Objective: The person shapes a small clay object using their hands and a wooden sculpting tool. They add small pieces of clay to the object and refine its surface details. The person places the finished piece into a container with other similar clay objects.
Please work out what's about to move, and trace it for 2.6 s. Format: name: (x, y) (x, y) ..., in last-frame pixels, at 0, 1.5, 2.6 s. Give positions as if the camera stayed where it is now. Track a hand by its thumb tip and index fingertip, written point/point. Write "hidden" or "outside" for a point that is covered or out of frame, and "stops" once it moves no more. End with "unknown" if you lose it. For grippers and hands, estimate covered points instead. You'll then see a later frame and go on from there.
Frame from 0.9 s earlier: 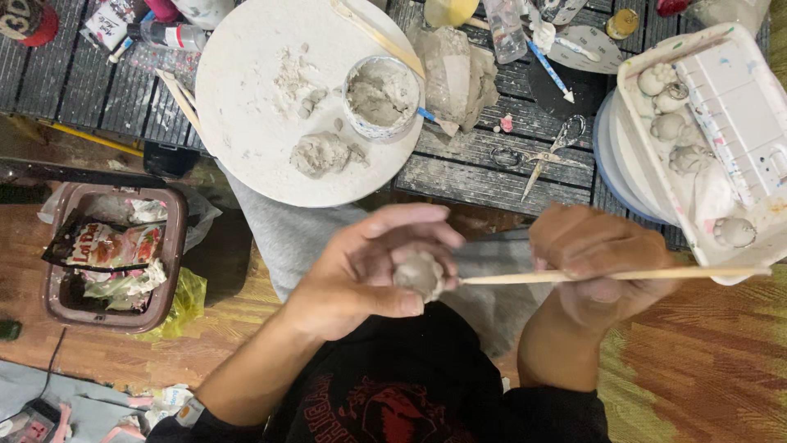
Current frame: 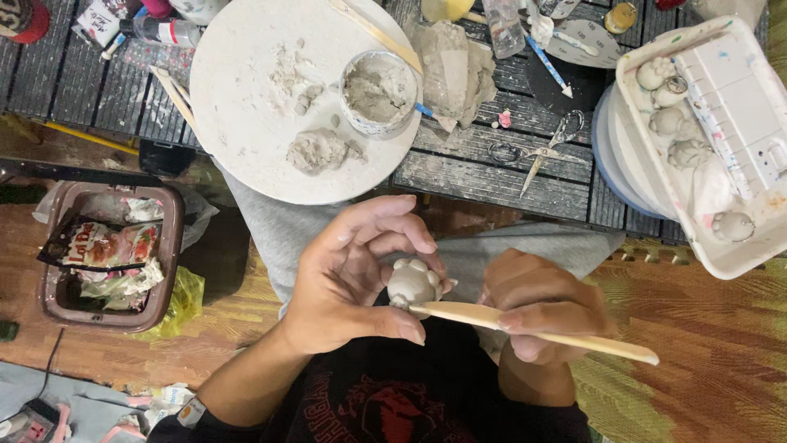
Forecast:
small gray clay figure: (413, 284) (394, 264) (403, 257)
wooden sculpting knife: (534, 327) (541, 271) (522, 310)
left hand: (415, 336)/(405, 206) (386, 279)/(397, 230) (373, 231)/(403, 231)
right hand: (528, 348)/(512, 319) (528, 262)/(520, 261) (499, 314)/(496, 291)

